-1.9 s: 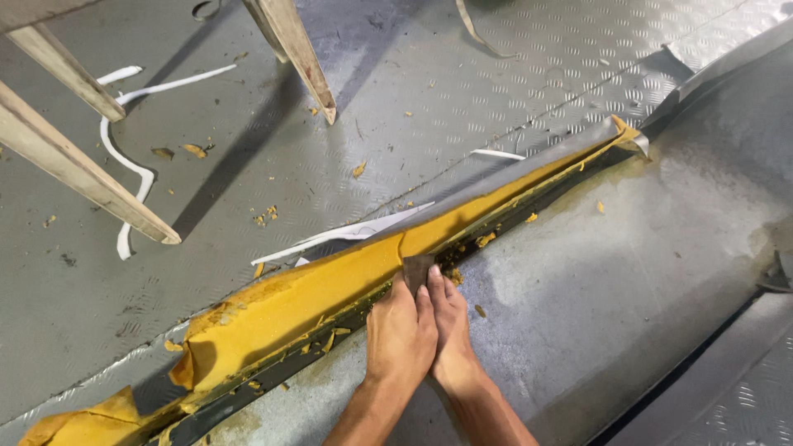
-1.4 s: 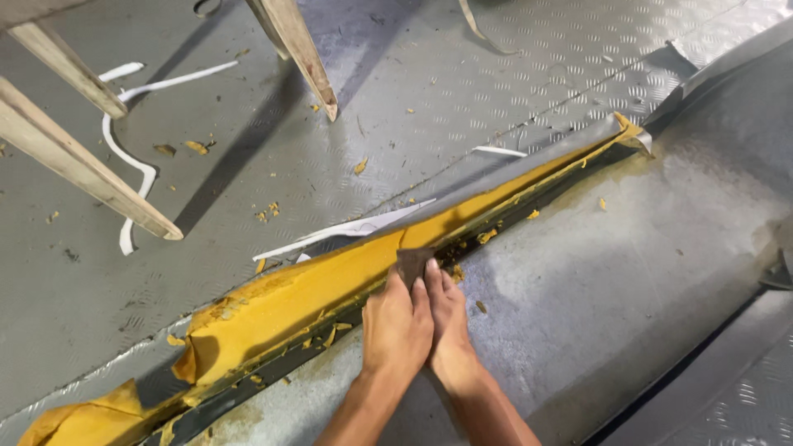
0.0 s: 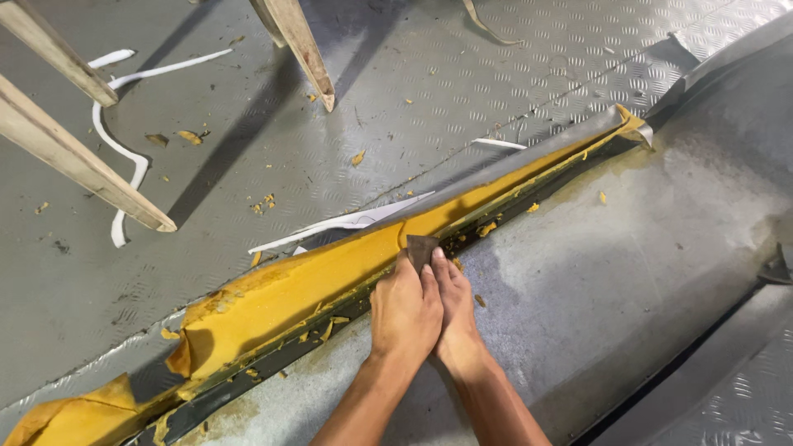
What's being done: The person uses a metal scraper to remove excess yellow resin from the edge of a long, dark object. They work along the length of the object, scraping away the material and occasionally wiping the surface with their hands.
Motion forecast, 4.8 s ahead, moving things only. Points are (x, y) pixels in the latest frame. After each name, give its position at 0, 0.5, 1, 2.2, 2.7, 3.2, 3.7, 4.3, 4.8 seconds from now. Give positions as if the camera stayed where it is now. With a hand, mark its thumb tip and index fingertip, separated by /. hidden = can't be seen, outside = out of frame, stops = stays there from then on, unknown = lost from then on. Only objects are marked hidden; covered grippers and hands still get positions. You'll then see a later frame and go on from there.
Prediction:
metal scraper: (420, 251) (428, 247) (444, 242) (449, 241) (443, 242) (447, 236) (442, 263) (434, 274) (432, 271)
left hand: (431, 266)/(417, 264) (434, 267)/(422, 267) (450, 263)/(435, 251) (457, 261)/(444, 257) (452, 259)/(438, 249) (453, 252)/(438, 248) (334, 309)/(331, 303) (352, 295)/(344, 287) (342, 301)/(335, 282)
right hand: (440, 254)/(419, 262) (446, 254)/(423, 256) (451, 249)/(430, 253) (461, 247)/(443, 246) (458, 250)/(442, 248) (463, 247)/(441, 243) (458, 246)/(441, 256) (452, 253)/(435, 255) (448, 251)/(433, 253)

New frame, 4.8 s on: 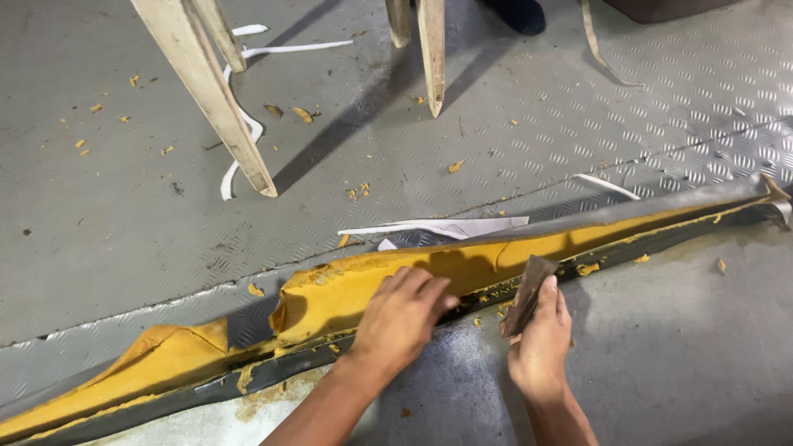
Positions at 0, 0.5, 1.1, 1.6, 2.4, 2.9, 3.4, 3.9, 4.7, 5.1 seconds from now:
metal scraper: (528, 296) (528, 298) (527, 298) (513, 288) (443, 316) (447, 314) (422, 311) (436, 315) (458, 312) (511, 300)
left hand: (448, 304)/(443, 285) (437, 311)/(425, 297) (386, 341)/(380, 314) (388, 327)/(380, 324) (321, 343)/(323, 342) (327, 350)/(330, 339) (328, 349)/(325, 338) (327, 348)/(326, 334) (328, 350)/(327, 332) (362, 339)/(352, 335)
right hand: (552, 281)/(532, 279) (553, 283)/(533, 280) (556, 282)/(538, 277) (528, 298)/(544, 275) (461, 329)/(448, 300) (471, 326)/(458, 296) (449, 322)/(431, 293) (455, 324)/(443, 298) (469, 316)/(484, 293) (539, 299)/(533, 283)

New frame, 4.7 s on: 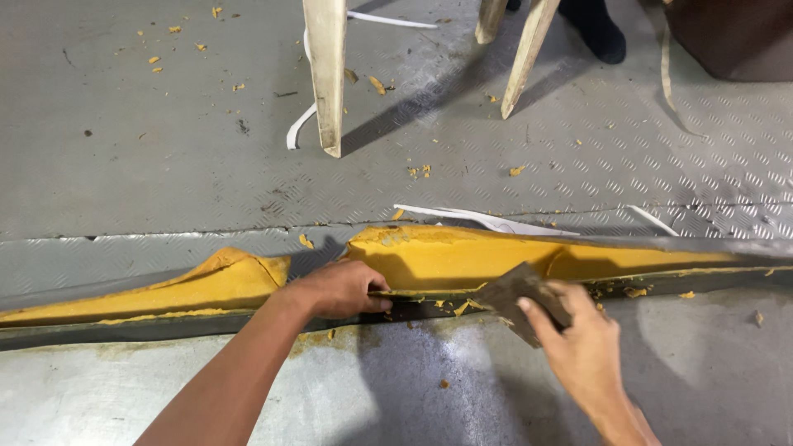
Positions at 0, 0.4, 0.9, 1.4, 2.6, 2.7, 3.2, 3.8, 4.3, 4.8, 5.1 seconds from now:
metal scraper: (520, 301) (576, 301) (552, 304) (535, 313) (490, 311) (486, 314) (475, 314) (476, 313) (486, 314) (486, 321) (480, 323)
left hand: (388, 309)/(382, 293) (428, 305)/(411, 301) (433, 297)/(407, 300) (432, 299)/(400, 305) (432, 305)/(408, 300) (430, 307)/(409, 298) (421, 313)/(409, 295) (420, 312)/(408, 294) (416, 311)/(408, 295) (419, 310)/(406, 298) (422, 312)/(404, 297)
right hand: (533, 307)/(549, 289) (606, 305)/(600, 290) (559, 330)/(580, 313) (544, 330)/(554, 313) (494, 312)/(486, 291) (493, 315)/(483, 294) (501, 324)/(478, 297) (506, 333)/(471, 294) (528, 338)/(485, 298) (525, 345)/(480, 295) (517, 347)/(474, 299)

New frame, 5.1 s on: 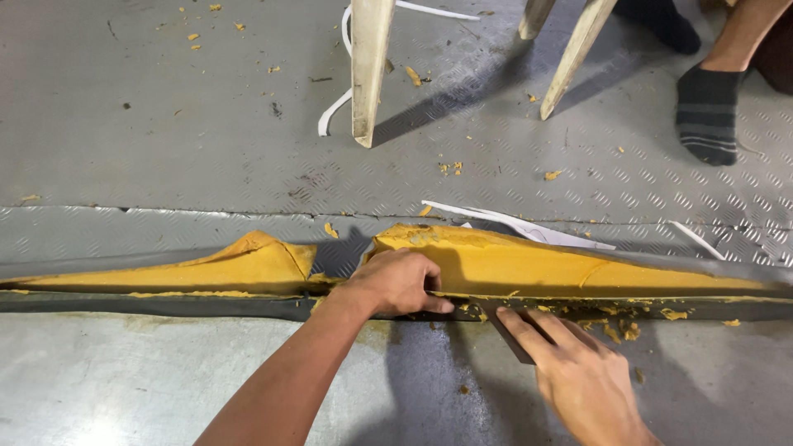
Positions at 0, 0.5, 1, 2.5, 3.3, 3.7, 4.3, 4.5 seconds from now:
metal scraper: (508, 331) (512, 331) (511, 330) (503, 331) (497, 328) (534, 340) (541, 347) (532, 350)
left hand: (448, 313)/(429, 296) (456, 305)/(430, 299) (451, 307)/(430, 294) (448, 309)/(429, 294) (459, 319)/(432, 293) (476, 299)/(452, 298) (473, 303)/(461, 294) (473, 305)/(465, 295)
right hand: (546, 360)/(504, 305) (540, 364)/(508, 305) (536, 360)/(505, 304) (538, 358)/(497, 304) (533, 347)/(495, 302) (542, 357)/(527, 317) (544, 356)/(541, 334) (527, 346)/(522, 325)

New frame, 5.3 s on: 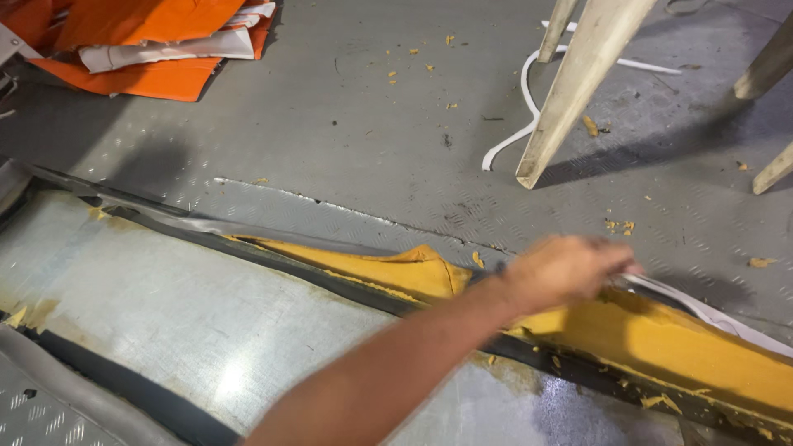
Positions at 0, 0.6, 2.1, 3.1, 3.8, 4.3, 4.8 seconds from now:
metal scraper: hidden hidden (500, 342) (463, 335) (444, 327) (482, 337) (459, 330)
left hand: (625, 276)/(636, 265) (354, 303)/(357, 297) (329, 277)/(322, 267) (316, 264)/(322, 239) (335, 270)/(334, 263) (389, 314)/(398, 309) (379, 346)/(376, 333)
right hand: (624, 430)/(625, 405) (556, 393)/(560, 370) (497, 335)/(523, 303) (458, 326)/(483, 293) (446, 327)/(470, 296) (478, 328)/(514, 302) (454, 340)/(471, 307)

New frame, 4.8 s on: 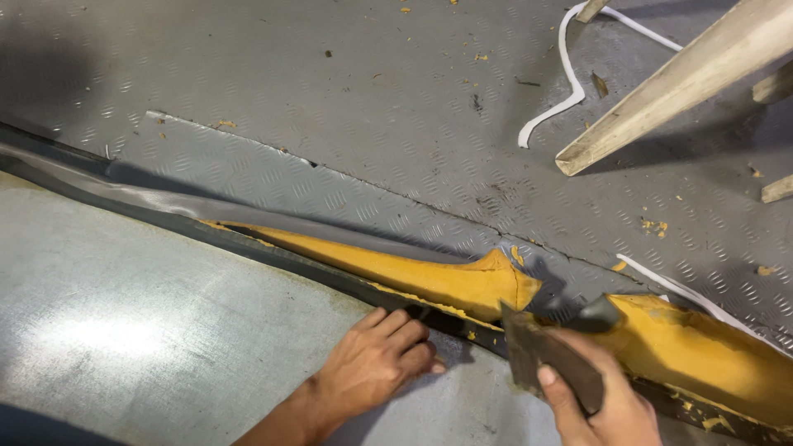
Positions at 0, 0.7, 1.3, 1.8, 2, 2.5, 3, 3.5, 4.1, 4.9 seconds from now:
metal scraper: (545, 359) (527, 359) (539, 348) (537, 363) (535, 361) (505, 352) (498, 341) (488, 351) (510, 357) (507, 353)
left hand: (436, 373)/(427, 354) (436, 330)/(445, 319) (451, 335)/(454, 308) (443, 332)/(450, 323) (440, 336)/(448, 325) (437, 338)/(431, 320) (440, 332)/(441, 335) (496, 373)/(512, 359) (521, 376)/(539, 361) (516, 372)/(520, 343)
right hand: (541, 372)/(558, 332) (516, 363)/(537, 331) (536, 361)/(551, 330) (528, 368)/(529, 334) (533, 371)/(525, 332) (533, 391)/(509, 335) (534, 383)/(506, 330) (526, 382)/(507, 339) (524, 385)/(519, 345) (531, 384)/(514, 345)

